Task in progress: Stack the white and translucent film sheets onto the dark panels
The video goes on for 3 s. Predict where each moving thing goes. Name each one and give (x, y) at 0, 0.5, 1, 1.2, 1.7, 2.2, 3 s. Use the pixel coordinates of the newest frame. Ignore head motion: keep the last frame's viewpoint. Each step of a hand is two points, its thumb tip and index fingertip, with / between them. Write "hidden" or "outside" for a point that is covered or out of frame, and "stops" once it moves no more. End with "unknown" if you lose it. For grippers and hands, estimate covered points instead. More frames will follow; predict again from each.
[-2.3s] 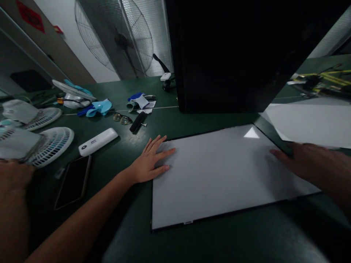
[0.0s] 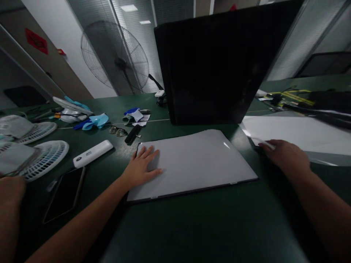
translucent film sheet: (299, 145) (242, 156) (221, 154) (209, 164) (213, 172) (201, 175) (191, 178)
left hand: (161, 171)/(157, 151) (152, 161)/(151, 148) (147, 159)/(149, 149) (149, 159)/(150, 151) (150, 160)/(153, 151) (137, 153)/(147, 145) (146, 163)/(151, 154)
right hand: (261, 141)/(267, 144) (212, 176)/(213, 154) (222, 175)/(221, 165) (205, 189)/(200, 170) (212, 172)/(210, 162) (204, 190)/(198, 172) (207, 204)/(194, 181)

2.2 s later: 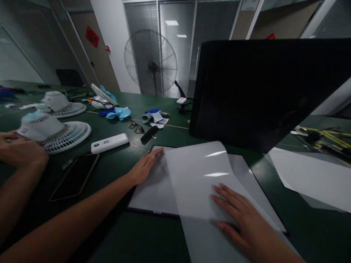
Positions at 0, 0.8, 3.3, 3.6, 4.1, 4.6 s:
translucent film sheet: (219, 205) (211, 206) (195, 183) (195, 183) hidden hidden
translucent film sheet: (315, 200) (315, 200) (278, 192) (250, 192) (236, 191) (204, 188)
left hand: (154, 156)/(163, 150) (162, 170)/(166, 161) (160, 174)/(169, 165) (161, 172)/(169, 164) (160, 167)/(165, 158) (160, 169)/(165, 160)
right hand: (218, 223)/(212, 197) (220, 243)/(207, 208) (242, 200)/(239, 188) (220, 223)/(215, 192) (225, 217)/(222, 186) (220, 236)/(207, 207)

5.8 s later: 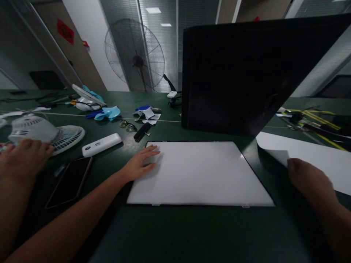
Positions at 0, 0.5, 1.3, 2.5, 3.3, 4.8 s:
dark display panel: (197, 172) (197, 172) (197, 172) (197, 172) (197, 172) (209, 171)
white sheet: (313, 157) (285, 161) (223, 171) (201, 173) (199, 174) (208, 166)
left hand: (156, 164)/(160, 153) (156, 168)/(161, 155) (158, 171)/(166, 156) (153, 157)/(153, 149) (154, 155)/(155, 149) (155, 162)/(162, 152)

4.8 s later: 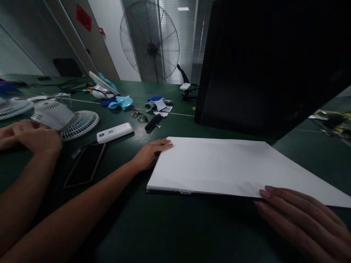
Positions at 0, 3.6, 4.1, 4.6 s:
dark display panel: (225, 172) hidden hidden (206, 190)
white sheet: (225, 167) hidden outside outside
left hand: (165, 155)/(173, 145) (165, 155)/(175, 147) (160, 142)/(168, 147) (164, 149)/(167, 147)

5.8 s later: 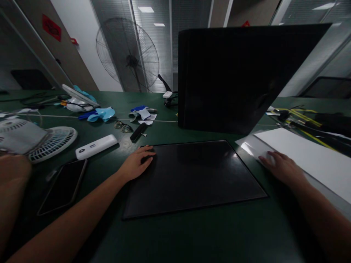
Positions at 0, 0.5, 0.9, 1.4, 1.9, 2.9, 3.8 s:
frosted film sheet: (291, 169) (273, 162) (271, 161) (234, 182) (242, 184) (191, 175) (189, 176)
left hand: (152, 159)/(156, 155) (151, 160)/(155, 156) (151, 160)/(155, 156) (152, 157)/(156, 151) (149, 156)/(154, 146) (148, 161)/(155, 152) (152, 161)/(151, 150)
right hand: (260, 158)/(268, 154) (270, 156)/(276, 155) (281, 153)/(284, 156) (204, 208)/(198, 189) (198, 219)/(189, 190) (228, 173)/(228, 162) (262, 155)/(271, 152)

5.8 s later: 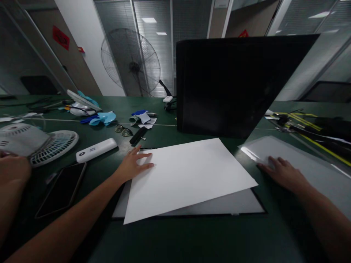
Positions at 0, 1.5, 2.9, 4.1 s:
translucent film sheet: (302, 172) (216, 178) (185, 182) (185, 182)
translucent film sheet: (313, 169) (313, 169) (323, 189) (249, 179)

